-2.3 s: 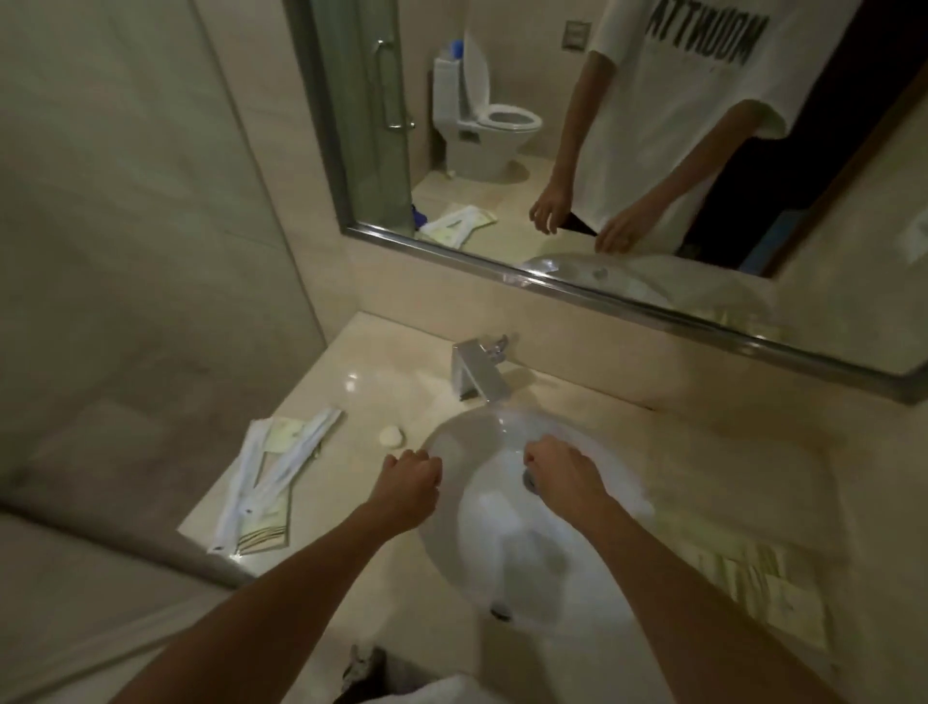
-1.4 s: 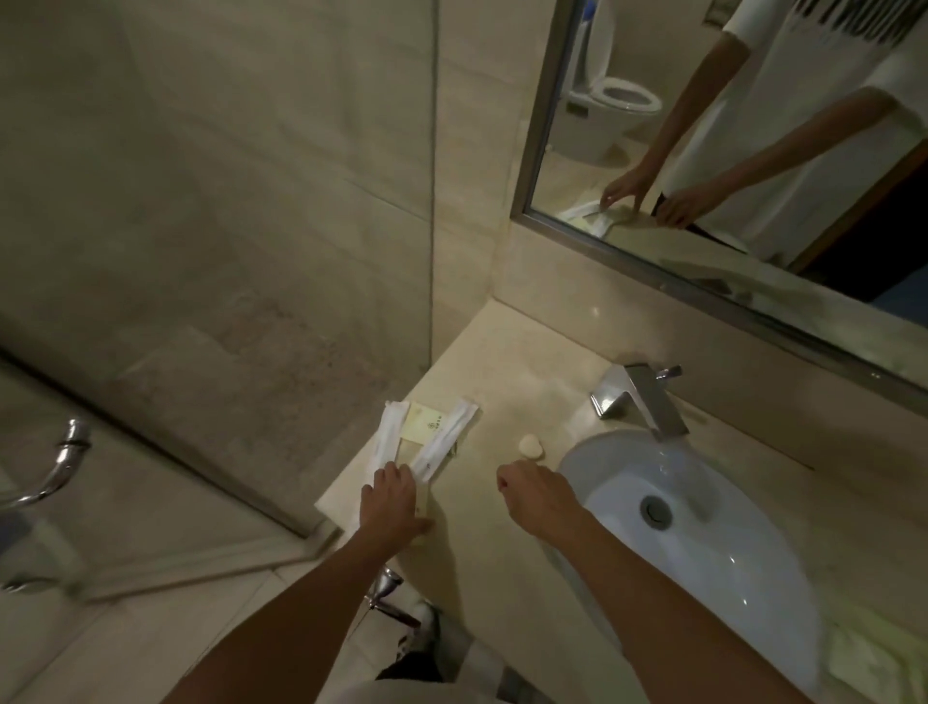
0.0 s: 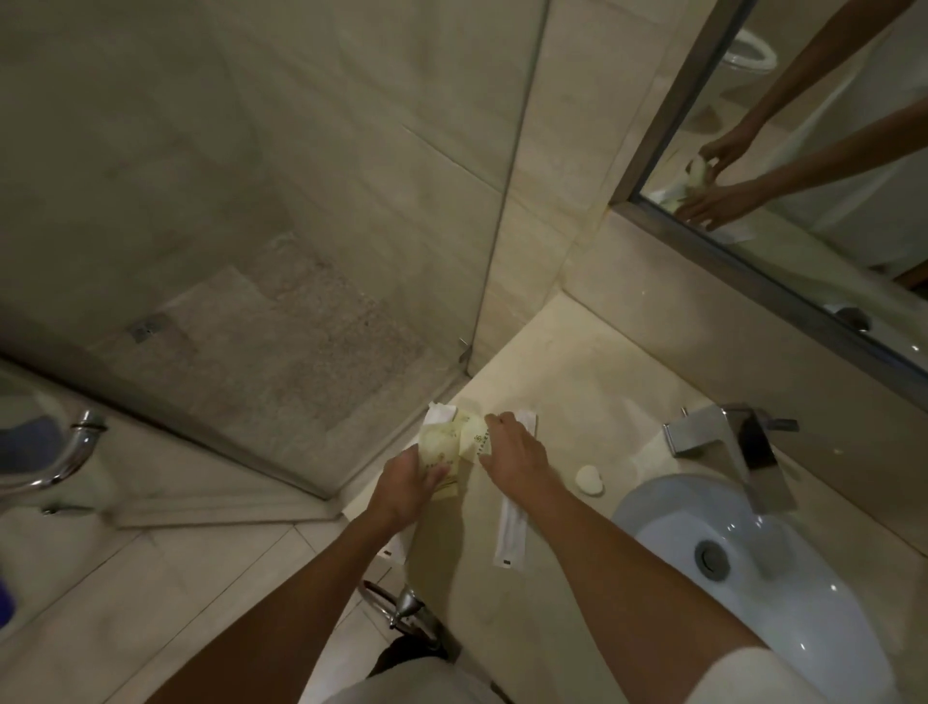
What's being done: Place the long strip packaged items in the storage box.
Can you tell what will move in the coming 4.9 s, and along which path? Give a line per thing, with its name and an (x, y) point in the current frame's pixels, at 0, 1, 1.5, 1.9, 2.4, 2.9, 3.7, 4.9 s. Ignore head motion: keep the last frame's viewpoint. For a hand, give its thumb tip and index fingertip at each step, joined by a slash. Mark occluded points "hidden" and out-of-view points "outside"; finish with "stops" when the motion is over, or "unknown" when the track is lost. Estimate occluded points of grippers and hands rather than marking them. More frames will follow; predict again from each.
pale yellow toiletry sachet: (439, 453) (617, 501) (835, 654) outside outside outside outside outside
pale yellow toiletry sachet: (476, 437) (689, 527) outside outside outside stops
left hand: (451, 460)/(438, 459) (633, 504)/(616, 504) (839, 661)/(821, 645) outside outside outside outside outside
right hand: (483, 452)/(488, 423) (694, 545)/(727, 563) outside outside outside outside outside outside

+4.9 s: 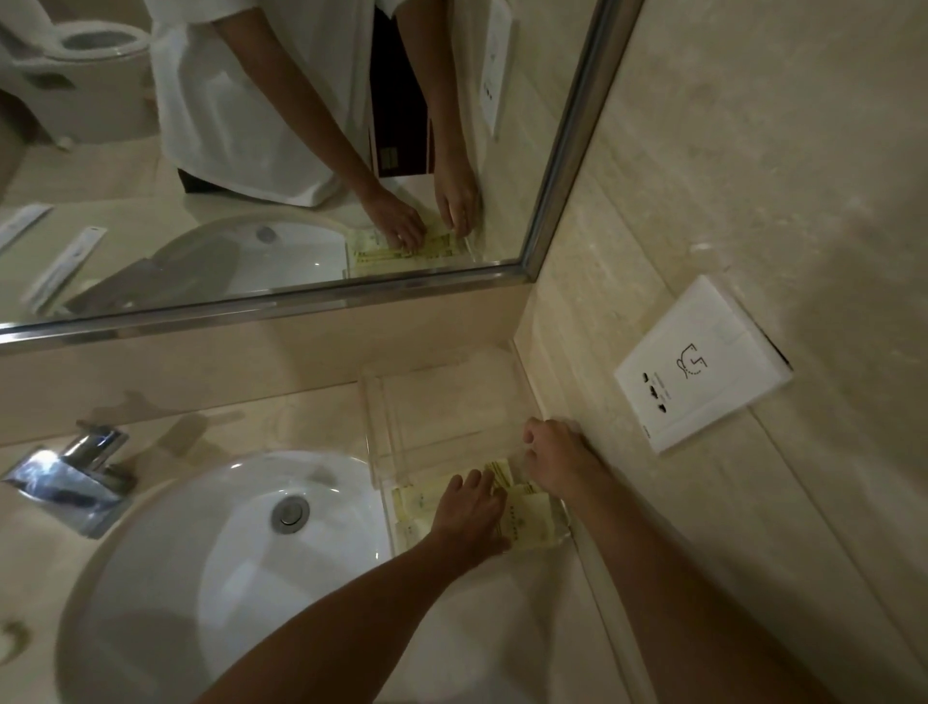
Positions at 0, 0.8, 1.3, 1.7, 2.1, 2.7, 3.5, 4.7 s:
long white wrapped strip packet: outside outside outside outside outside outside outside (274, 518)
long white wrapped strip packet: outside outside outside outside outside outside outside (466, 490)
left hand: (507, 536)/(497, 484) (413, 482)/(406, 467) (191, 562)/(189, 562) outside outside outside outside (262, 582)/(256, 576)
right hand: (532, 448)/(527, 442) (506, 452)/(488, 450) (303, 509)/(303, 508) (120, 617)/(114, 619) outside outside outside (457, 539)/(451, 525)

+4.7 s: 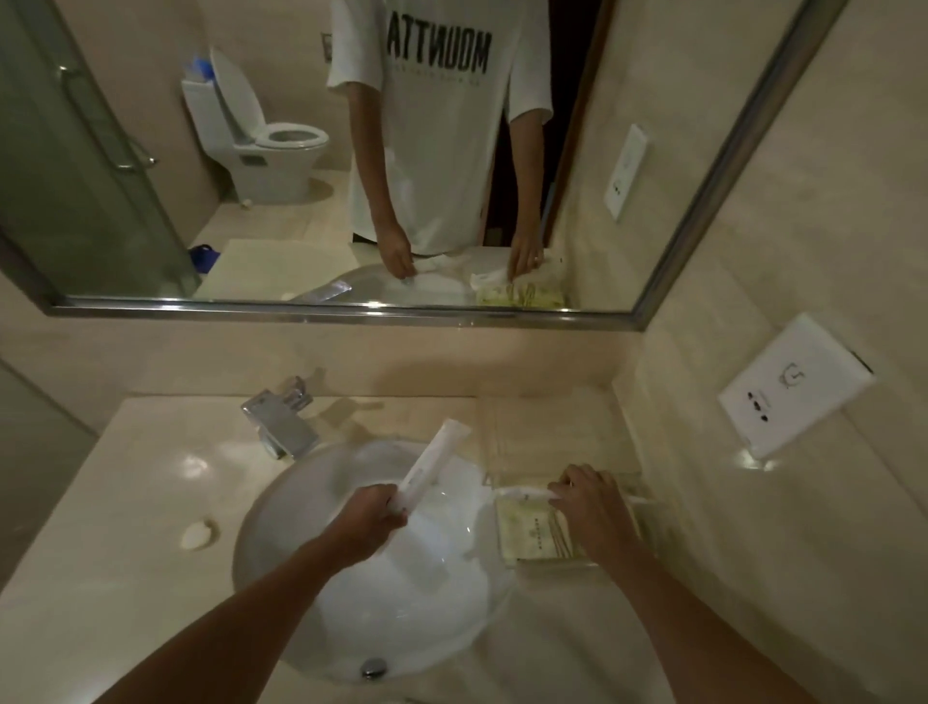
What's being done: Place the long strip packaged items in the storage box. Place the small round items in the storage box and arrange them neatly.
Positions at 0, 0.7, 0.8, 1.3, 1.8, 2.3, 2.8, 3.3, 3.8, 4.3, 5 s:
long white wrapped strip packet: (419, 475) (426, 463) (430, 463) (430, 464) (427, 459) (432, 459) (514, 467) (561, 472) stops
left hand: (403, 523)/(396, 519) (412, 502)/(409, 498) (412, 502)/(413, 496) (417, 499)/(414, 494) (410, 499)/(407, 494) (417, 494)/(413, 489) (485, 480)/(480, 474) (523, 487)/(555, 467) (534, 485)/(555, 468) (534, 474)/(538, 476) (352, 492)/(347, 491)
right hand: (559, 528)/(557, 514) (574, 510)/(553, 489) (570, 505)/(551, 485) (549, 506)/(552, 489) (534, 507)/(537, 494) (540, 518)/(530, 497) (589, 484)/(598, 489) (629, 477)/(632, 481) (627, 480)/(632, 488) (615, 481)/(626, 485) (476, 470)/(479, 470)

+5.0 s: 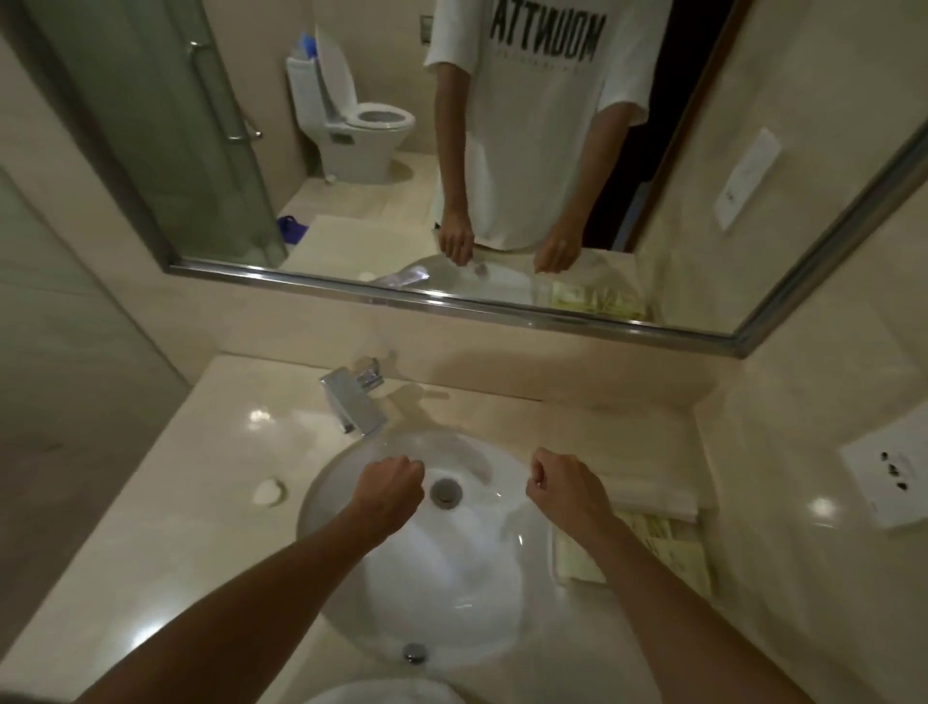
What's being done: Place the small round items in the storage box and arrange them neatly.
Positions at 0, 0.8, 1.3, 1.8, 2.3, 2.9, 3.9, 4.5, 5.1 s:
small round white soap: (267, 492) (267, 492) (254, 497) (343, 490) (522, 514) (681, 523) (689, 521) stops
left hand: (411, 481)/(406, 479) (198, 528)/(203, 515) (170, 522)/(178, 517) (258, 529)/(266, 511) (432, 502)/(442, 485) (523, 519)/(526, 515) (542, 513)/(546, 509) (569, 528)/(565, 511) (568, 592)/(589, 546)
right hand: (537, 481)/(541, 481) (274, 511)/(268, 486) (245, 505)/(244, 495) (359, 503)/(347, 476) (540, 531)/(520, 503) (681, 535)/(684, 513) (681, 521)/(691, 519) (674, 528)/(687, 524) (633, 560)/(653, 537)

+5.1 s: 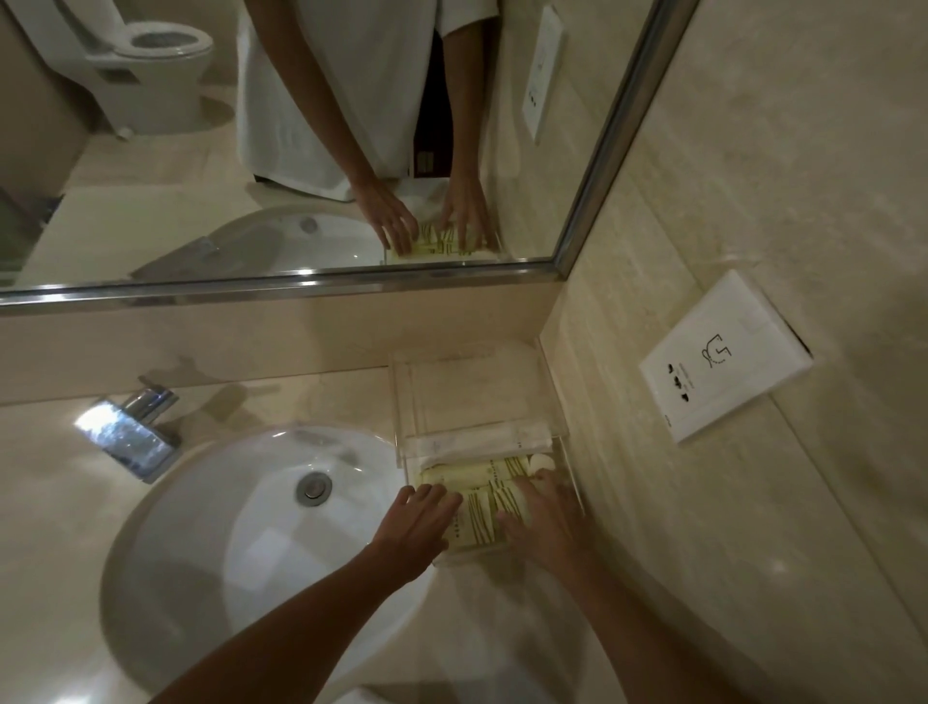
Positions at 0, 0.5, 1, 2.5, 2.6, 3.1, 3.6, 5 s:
clear plastic storage box drawer: (489, 495) (489, 495) (489, 495) (489, 495) (489, 495) (489, 495) (489, 479) (473, 403)
left hand: (438, 564)/(452, 511) (443, 575)/(453, 516) (445, 561)/(453, 512) (463, 540)/(466, 494) (457, 541)/(460, 494) (441, 569)/(451, 519) (413, 572)/(455, 519) (411, 489)/(443, 437)
right hand: (495, 513)/(516, 480) (495, 514)/(504, 485) (504, 500)/(532, 474) (495, 513)/(492, 472) (510, 514)/(512, 473) (519, 554)/(532, 508) (522, 534)/(518, 498) (502, 456)/(504, 426)

